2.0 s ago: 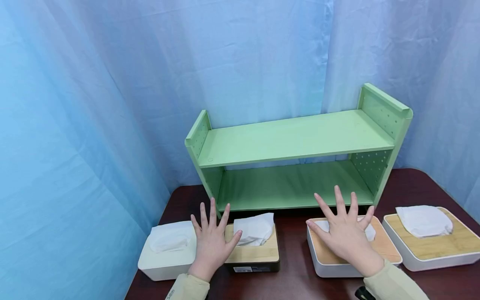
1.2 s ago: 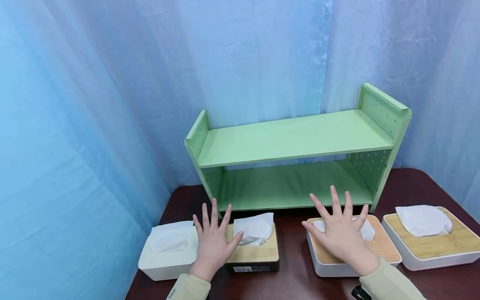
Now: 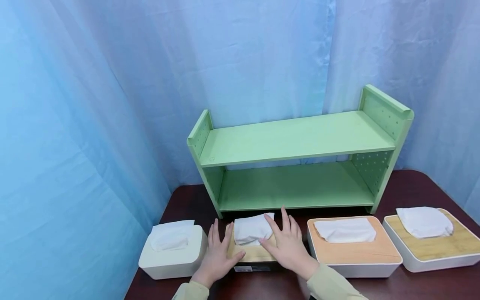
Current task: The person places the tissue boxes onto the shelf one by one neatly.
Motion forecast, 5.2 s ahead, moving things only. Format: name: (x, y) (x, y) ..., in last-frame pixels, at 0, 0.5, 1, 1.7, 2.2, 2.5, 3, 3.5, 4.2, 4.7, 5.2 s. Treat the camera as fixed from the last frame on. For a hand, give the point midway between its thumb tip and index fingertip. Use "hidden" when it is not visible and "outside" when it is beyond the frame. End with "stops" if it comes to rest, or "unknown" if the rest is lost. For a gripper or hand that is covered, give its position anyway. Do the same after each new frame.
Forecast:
black tissue box with wooden lid: (253, 246) (252, 245) (252, 245) (251, 227) (254, 212) (255, 209) (255, 208) (256, 202) (256, 196) stops
left hand: (243, 236) (245, 243) (247, 243) (247, 230) (251, 217) (253, 214) (253, 211) (251, 204) (249, 200) (248, 212) (254, 224)
right hand: (266, 226) (262, 240) (262, 245) (264, 231) (266, 215) (268, 212) (270, 211) (269, 203) (273, 198) (274, 208) (270, 226)

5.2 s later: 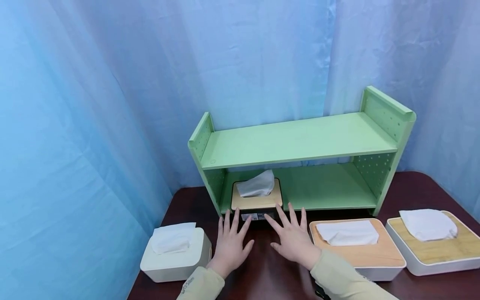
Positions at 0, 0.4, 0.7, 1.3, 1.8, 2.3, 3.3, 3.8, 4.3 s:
black tissue box with wooden lid: (257, 198) (256, 193) (254, 189) stops
left hand: (256, 227) (253, 219) (253, 214) unknown
right hand: (271, 228) (270, 222) (269, 217) (268, 209) (267, 203) (274, 203) (347, 220) (374, 236) (370, 243)

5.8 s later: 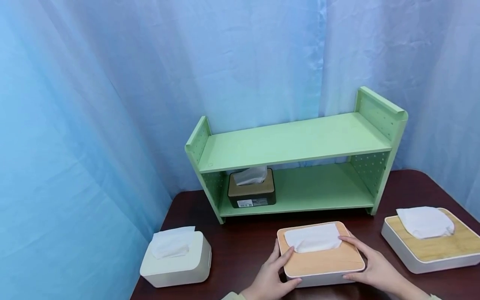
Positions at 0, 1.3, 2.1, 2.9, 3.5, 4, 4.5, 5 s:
white tissue box with orange wooden lid: (320, 253) (324, 208) (320, 195) (318, 189) (318, 188) (317, 183) (316, 180) (316, 179)
left hand: (301, 260) (305, 216) (301, 197) (297, 198) unknown
right hand: (342, 254) (344, 211) (346, 191) (347, 195) (337, 210) (335, 202) (333, 196) (332, 196)

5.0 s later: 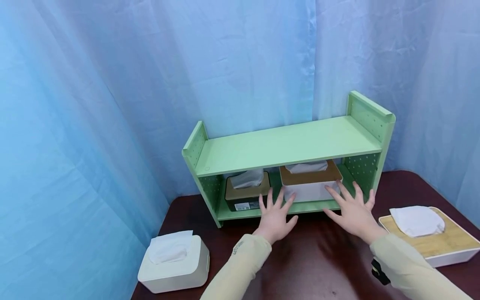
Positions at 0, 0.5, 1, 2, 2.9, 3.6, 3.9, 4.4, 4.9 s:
all-white tissue box: (173, 263) (173, 263) (173, 263) (176, 263) (198, 256) (216, 254) (225, 253) (236, 249) (248, 248)
left hand: (299, 203) (272, 224) (223, 233) (165, 262) (188, 253) unknown
right hand: (327, 197) (324, 215) (314, 222) (269, 218) (249, 235) (241, 249) (243, 251) (252, 251) (263, 250)

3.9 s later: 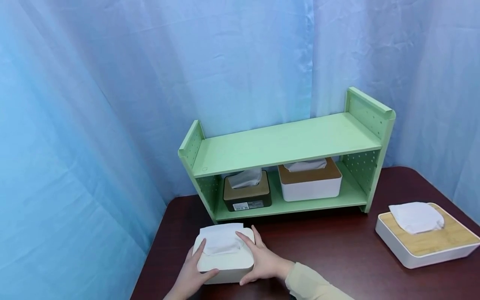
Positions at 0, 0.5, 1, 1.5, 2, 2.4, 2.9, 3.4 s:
all-white tissue box: (224, 254) (235, 251) (247, 249) (265, 246) (274, 246) (274, 245) (275, 237) (263, 211)
left hand: (217, 251) (228, 248) (240, 246) (255, 243) (265, 246) (266, 246) (266, 242) (253, 225)
right hand: (242, 252) (251, 252) (263, 250) (280, 248) (290, 248) (291, 248) (292, 241) (286, 220)

